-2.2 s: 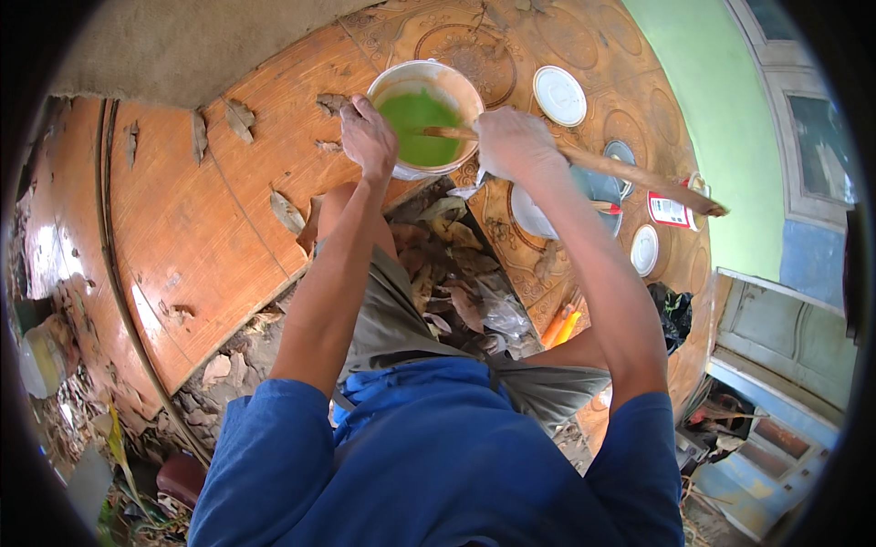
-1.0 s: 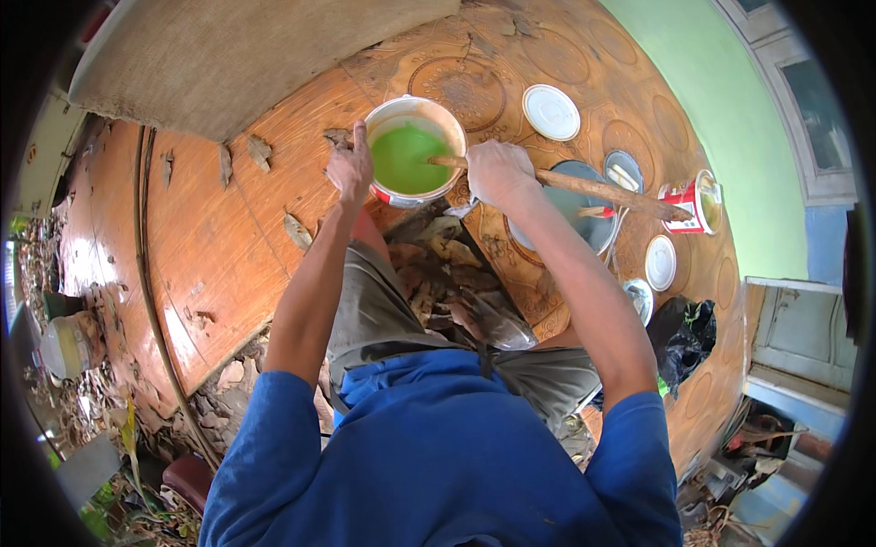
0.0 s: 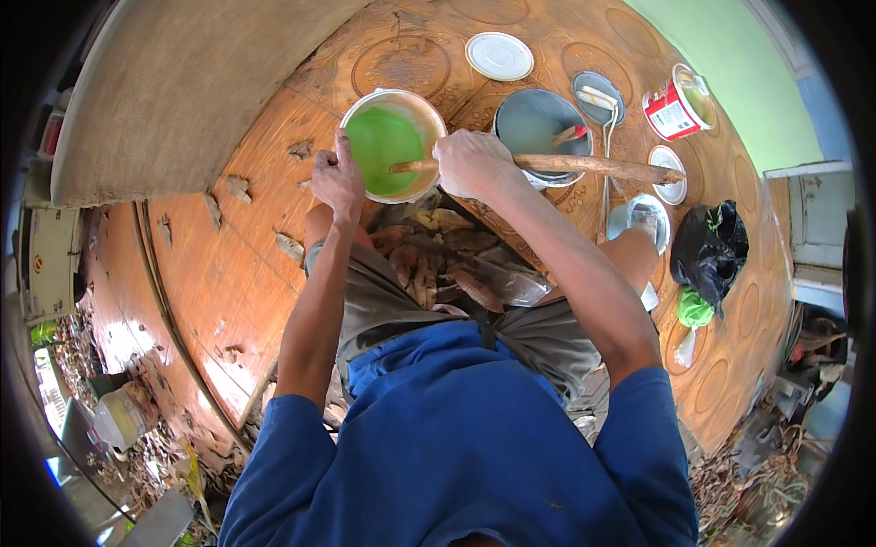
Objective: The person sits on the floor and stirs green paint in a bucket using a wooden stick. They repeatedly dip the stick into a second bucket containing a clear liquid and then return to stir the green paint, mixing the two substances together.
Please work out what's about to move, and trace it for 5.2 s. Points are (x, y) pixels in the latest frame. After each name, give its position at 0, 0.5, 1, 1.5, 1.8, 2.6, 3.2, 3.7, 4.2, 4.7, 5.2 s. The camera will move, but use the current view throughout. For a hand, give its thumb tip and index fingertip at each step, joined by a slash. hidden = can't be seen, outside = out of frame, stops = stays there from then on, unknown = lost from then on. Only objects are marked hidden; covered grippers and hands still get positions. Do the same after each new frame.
long wooden stick: (539, 163) (543, 171) (519, 181) (539, 177) (541, 181) (543, 196) (554, 191) (534, 161) (476, 97) (486, 108) (478, 110)
white bucket of green paint: (393, 145) (391, 146) (392, 148) (391, 147) (394, 147) (396, 148) (395, 146) (370, 142) stops
left hand: (343, 133)/(342, 167) (341, 134)/(341, 162) (343, 133)/(342, 167) (344, 128)/(341, 163) (348, 129)/(344, 163) (349, 130)/(345, 164) (345, 128)/(343, 162) (316, 132)/(322, 158) (349, 134)/(324, 114) (449, 138)/(445, 106) (479, 182)/(466, 176)
right hand: (451, 164)/(454, 167) (462, 152)/(461, 153) (441, 159)/(446, 165) (452, 161)/(453, 167) (459, 160)/(460, 163) (459, 185)/(461, 188) (466, 174)/(468, 173) (432, 161)/(437, 165) (406, 138)/(406, 137) (533, 182)/(540, 187) (542, 169)/(555, 185)

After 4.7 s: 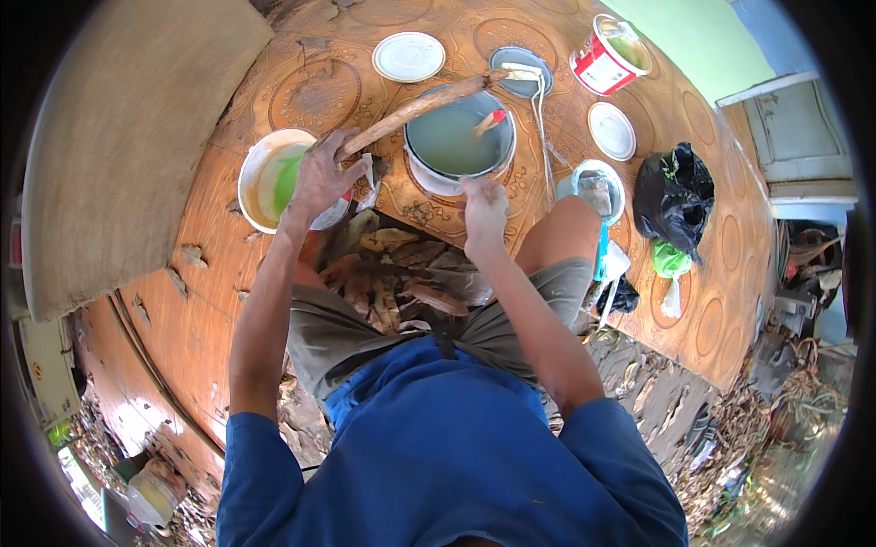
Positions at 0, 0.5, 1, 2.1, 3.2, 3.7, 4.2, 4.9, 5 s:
long wooden stick: (397, 119) (390, 123) (390, 123) (184, 135) (206, 170) stops
white bucket with grey interior: (458, 138) (454, 138) (460, 137) (462, 136) (459, 143) (420, 164) (371, 165) (357, 159) (356, 159)
left hand: (363, 163)/(352, 131) (406, 197)/(394, 193) (430, 151)/(413, 154) (172, 138)/(186, 122) (425, 158)/(416, 139) (406, 194)/(391, 182) (363, 201)/(357, 190) (345, 191)/(361, 190) (343, 190)/(360, 190)
right hand: (461, 183)/(470, 185) (472, 163)/(491, 175) (492, 155)/(501, 161) (492, 157)/(498, 169) (488, 167)/(494, 162) (478, 159)/(486, 156) (432, 128)/(441, 117) (401, 107)/(414, 92) (399, 105)/(414, 90)

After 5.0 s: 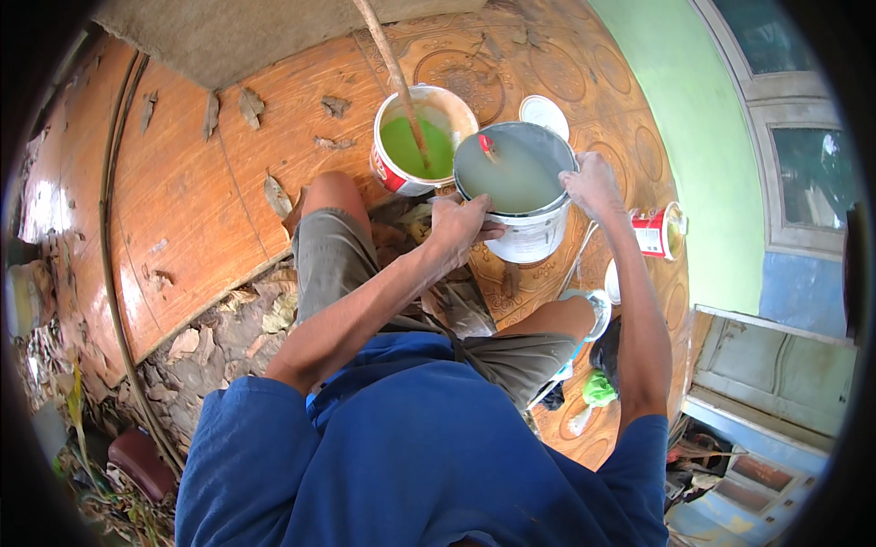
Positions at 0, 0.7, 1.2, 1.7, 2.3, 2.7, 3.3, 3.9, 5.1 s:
long wooden stick: (393, 67) (393, 67) (393, 67) (393, 67) (393, 67) (462, 76) (572, 167) (580, 242) (566, 283)
white bucket of green paint: (423, 138) (423, 138) (423, 138) (423, 138) (423, 138) (423, 138) (426, 138) (477, 164) (490, 173)
white bucket with grey interior: (515, 183) (514, 182) (519, 189) (544, 208) (558, 219) stops
left hand: (491, 194)/(490, 202) (491, 194)/(490, 202) (501, 205)/(495, 201) (526, 221)/(521, 203) (442, 109)/(393, 91) (464, 56)/(463, 53) (393, 87)/(372, 102) (485, 118)/(447, 119) (497, 115)/(459, 113)
right hand: (564, 176)/(574, 173) (567, 172)/(576, 169) (567, 194)/(570, 190) (570, 236)/(574, 226) (590, 243)/(603, 244) (490, 145)/(499, 135) (507, 145)/(502, 146) (535, 202)/(531, 195) (541, 224)/(538, 221)

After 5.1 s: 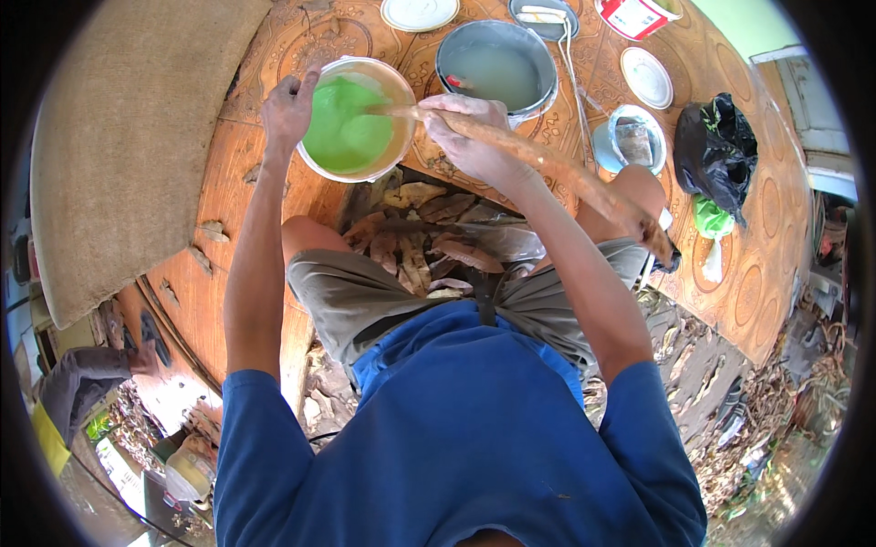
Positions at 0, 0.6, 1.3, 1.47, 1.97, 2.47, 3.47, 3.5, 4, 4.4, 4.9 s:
long wooden stick: (520, 148) (467, 191) (484, 228) (507, 195) (491, 233) (480, 201) (460, 158) (465, 163) (459, 154) (453, 203) (478, 194)
left hand: (319, 69)/(303, 98) (320, 68)/(304, 96) (320, 68)/(302, 98) (321, 70)/(302, 99) (314, 72)/(297, 100) (307, 74)/(291, 105) stops
right hand: (426, 117)/(425, 114) (396, 139)/(394, 129) (412, 168)/(406, 156) (410, 153)/(404, 140) (401, 179)/(399, 172) (412, 140)/(415, 138) (394, 134)/(392, 130) (396, 133)/(393, 128) (390, 138)/(394, 137) (400, 155)/(402, 157) (420, 138)/(420, 139)

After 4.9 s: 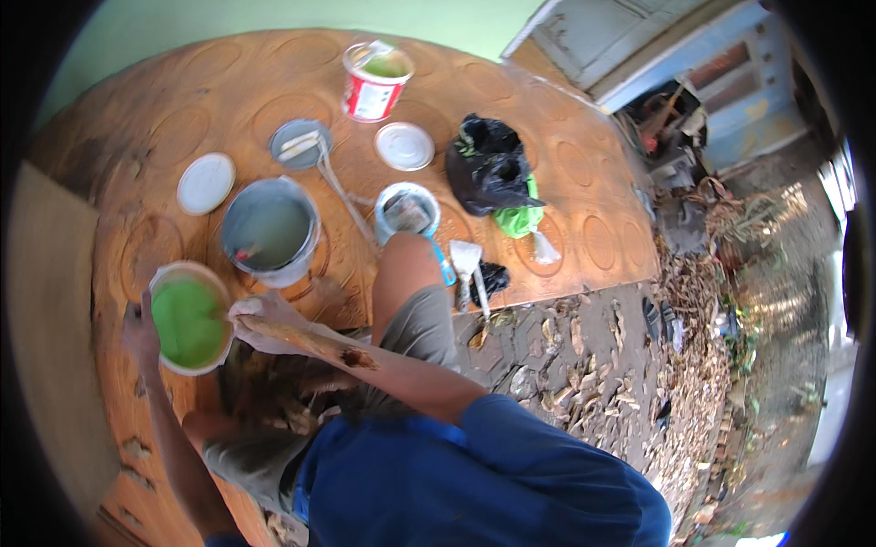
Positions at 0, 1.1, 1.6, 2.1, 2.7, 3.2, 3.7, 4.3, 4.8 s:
long wooden stick: (294, 338) (297, 304) (280, 353) (295, 311) (300, 380) (295, 327) (317, 353) (323, 315) (299, 293)
right hand: (236, 315)/(238, 315) (226, 310)/(229, 309) (217, 340)/(207, 331) (223, 321)/(223, 319) (231, 366)/(217, 357) (223, 325)/(217, 319) (241, 350)/(235, 344) (250, 325)/(247, 321) (227, 307)/(226, 307)

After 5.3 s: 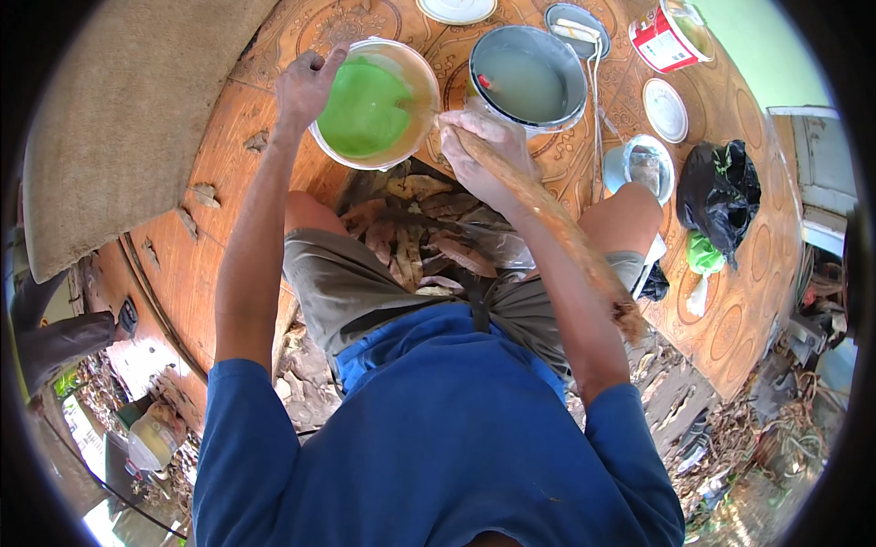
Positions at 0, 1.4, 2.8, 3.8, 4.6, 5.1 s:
long wooden stick: (527, 190) (514, 204) (501, 202) (522, 150) (507, 54) (302, 51)
white bucket of green paint: (374, 104) (366, 105) (369, 106) (362, 106) (347, 103) (325, 120)
left hand: (348, 49)/(322, 78) (335, 51)/(314, 82) (330, 51)/(310, 84) (323, 55)/(307, 87) (294, 65)/(290, 98) (257, 110)/(272, 129)
right hand: (449, 134)/(449, 132) (423, 154)/(415, 139) (430, 132)/(425, 112) (404, 126)/(404, 119) (395, 89)/(403, 99) (304, 84)/(326, 82)

